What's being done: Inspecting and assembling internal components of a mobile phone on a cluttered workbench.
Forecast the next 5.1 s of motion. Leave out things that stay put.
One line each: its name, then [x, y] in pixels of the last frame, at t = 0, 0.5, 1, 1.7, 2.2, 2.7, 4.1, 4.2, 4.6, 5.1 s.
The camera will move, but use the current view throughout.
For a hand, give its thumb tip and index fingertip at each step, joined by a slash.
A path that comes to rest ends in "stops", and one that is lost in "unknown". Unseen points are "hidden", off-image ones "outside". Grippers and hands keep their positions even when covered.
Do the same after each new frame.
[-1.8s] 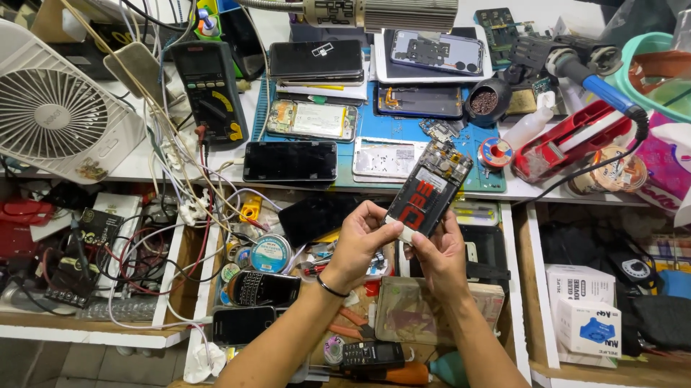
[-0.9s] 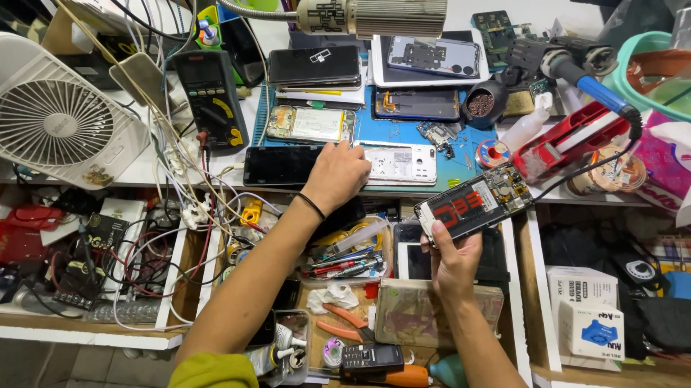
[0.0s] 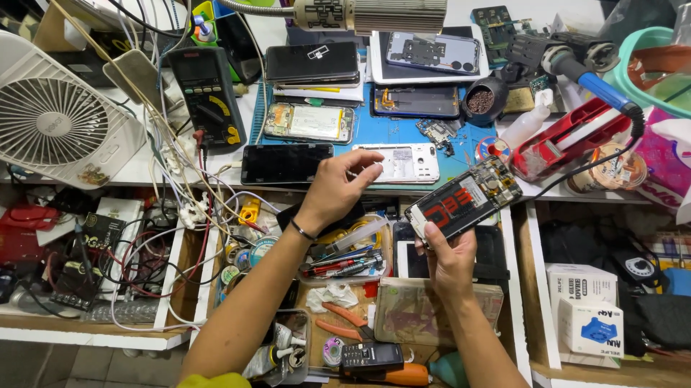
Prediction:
opened smartphone with red-lettered black battery: [463, 200] [439, 200] [420, 196] [402, 162] [382, 131] [410, 207] [403, 214] [402, 214] [423, 232] [424, 226]
left hand: [382, 167]/[385, 157] [409, 238]/[410, 212] [401, 235]/[402, 212] [369, 196]/[371, 168] [351, 161]/[354, 137] [385, 240]/[385, 214] [391, 258]/[388, 223] [391, 258]/[388, 223] [406, 273]/[409, 236] [413, 263]/[391, 202]
right hand: [428, 223]/[438, 217] [410, 233]/[417, 227] [423, 223]/[419, 213] [429, 223]/[422, 205] [434, 221]/[426, 210] [413, 229]/[403, 239] [417, 224]/[400, 240] [419, 225]/[401, 241] [420, 229]/[407, 217] [420, 230]/[406, 212]

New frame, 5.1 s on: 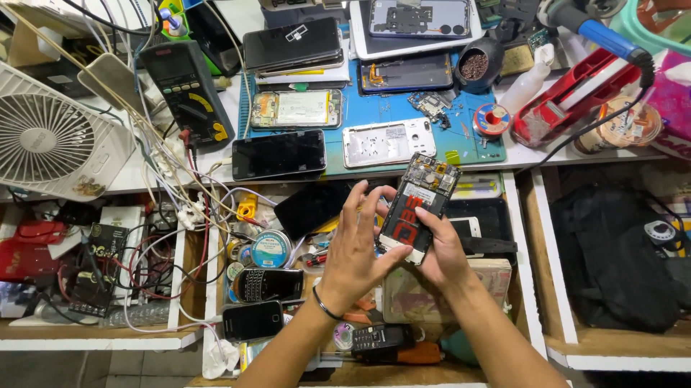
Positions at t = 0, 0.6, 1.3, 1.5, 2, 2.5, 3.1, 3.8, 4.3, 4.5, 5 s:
opened smartphone with red-lettered black battery: [418, 208] [419, 210] [419, 214] [419, 214] [421, 211] [421, 209] [426, 209] [449, 198] [443, 203] [439, 205] [399, 228]
left hand: [410, 247]/[379, 187] [409, 195]/[418, 193] [418, 185]/[421, 186] [416, 187]/[420, 186] [419, 186]/[423, 186] [421, 188]/[427, 173] [413, 190]/[429, 188] [364, 220]/[379, 212] [360, 248]/[359, 251] [355, 251]/[356, 249] [380, 185]/[368, 148]
right hand: [414, 212]/[399, 194] [409, 212]/[404, 195] [411, 215]/[407, 194] [411, 214]/[406, 193] [414, 212]/[411, 191] [414, 212]/[410, 192] [418, 210]/[414, 192] [440, 205]/[431, 182] [446, 205]/[422, 183] [450, 202]/[415, 187] [406, 219]/[399, 205]

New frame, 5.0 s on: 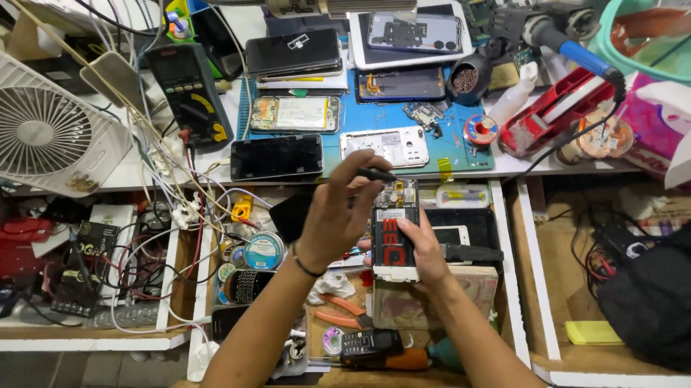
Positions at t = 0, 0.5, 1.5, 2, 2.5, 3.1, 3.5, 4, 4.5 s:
small black precision screwdriver: [375, 175] [392, 186] [393, 188] [400, 190] [415, 193] hidden hidden hidden [416, 164]
left hand: [379, 185]/[370, 149] [389, 192]/[398, 166] [390, 191]/[401, 170] [393, 193]/[407, 174] [400, 183]/[436, 173] [446, 165]/[420, 150] [441, 181]/[421, 152] [436, 174]/[433, 146] [418, 168]/[439, 140]
right hand: [402, 221]/[395, 208] [392, 226]/[392, 192] [395, 225]/[398, 193] [399, 222]/[403, 191] [401, 224]/[402, 201] [398, 225]/[398, 201] [401, 220]/[402, 192] [403, 218]/[403, 194] [402, 223]/[400, 198]

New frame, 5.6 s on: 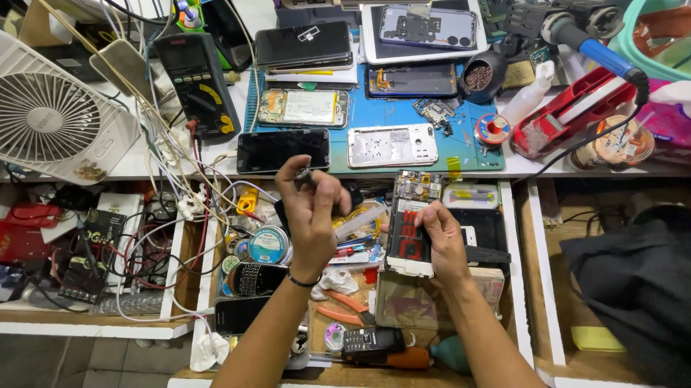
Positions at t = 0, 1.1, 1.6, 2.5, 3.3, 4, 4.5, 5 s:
opened smartphone with red-lettered black battery: [413, 222] [329, 193] [333, 194] [408, 231] [422, 228] [410, 235] [410, 235] [416, 233]
small black precision screwdriver: [306, 179] [291, 207] [294, 208] [369, 224] hidden hidden hidden hidden
left hand: [325, 182]/[309, 160] [314, 199]/[316, 215] [318, 200]/[319, 216] [394, 230]/[387, 241] [361, 246]/[360, 245] [409, 213]/[436, 162] [407, 214]/[436, 148] [361, 197]/[362, 178]
right hand: [422, 202]/[414, 228] [382, 139]/[381, 142] [387, 131]/[377, 130] [432, 215]/[385, 213] [454, 202]/[392, 210] [444, 209]/[385, 223] [443, 213]/[386, 220] [449, 208]/[384, 219]

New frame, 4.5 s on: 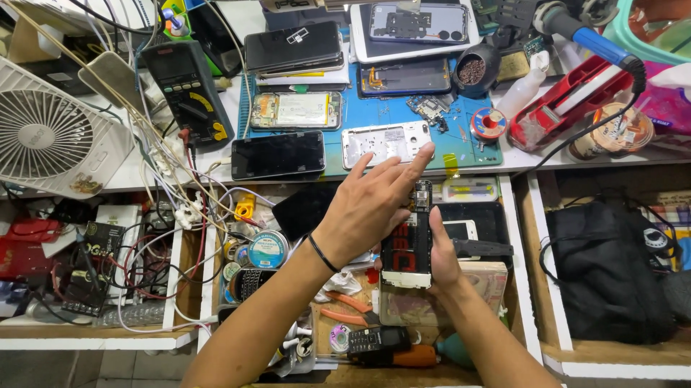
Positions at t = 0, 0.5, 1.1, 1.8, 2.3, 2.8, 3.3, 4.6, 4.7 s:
opened smartphone with red-lettered black battery: [407, 234] [413, 232] [415, 231] [414, 228] [412, 231] [412, 232] [413, 228] [430, 218] [431, 219]
left hand: [403, 213]/[428, 146] [355, 199]/[355, 180] [383, 221]/[382, 213] [385, 226]/[388, 214] [401, 192]/[404, 163] [398, 189]/[416, 168] [400, 191]/[412, 163] [392, 249]/[380, 222] [402, 257]/[398, 229]
right hand: [440, 211]/[383, 220] [445, 205]/[380, 219] [451, 211]/[385, 221] [447, 209]/[387, 213] [443, 216]/[385, 220] [441, 211]/[382, 222] [444, 207]/[387, 216] [467, 205]/[404, 195] [468, 207]/[406, 196]

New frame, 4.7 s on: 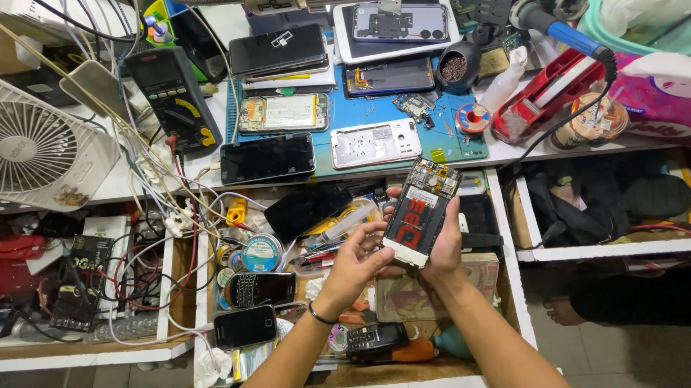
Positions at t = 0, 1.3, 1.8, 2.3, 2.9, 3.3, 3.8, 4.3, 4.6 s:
opened smartphone with red-lettered black battery: [420, 212] [387, 197] [380, 193] [376, 194] [377, 195] [368, 195] [364, 201] [356, 205] [312, 201]
left hand: [393, 251]/[389, 224] [369, 239]/[370, 220] [363, 235]/[362, 215] [362, 234]/[362, 213] [363, 235]/[362, 214] [369, 240]/[359, 205] [367, 242]/[363, 200] [362, 250]/[356, 199] [321, 251]/[311, 196]
right hand: [455, 199]/[395, 192] [379, 241]/[380, 211] [372, 228]/[366, 234] [370, 224]/[367, 235] [374, 225]/[366, 235] [367, 229]/[358, 247] [374, 231]/[367, 246] [365, 249]/[362, 256] [375, 232]/[369, 234]

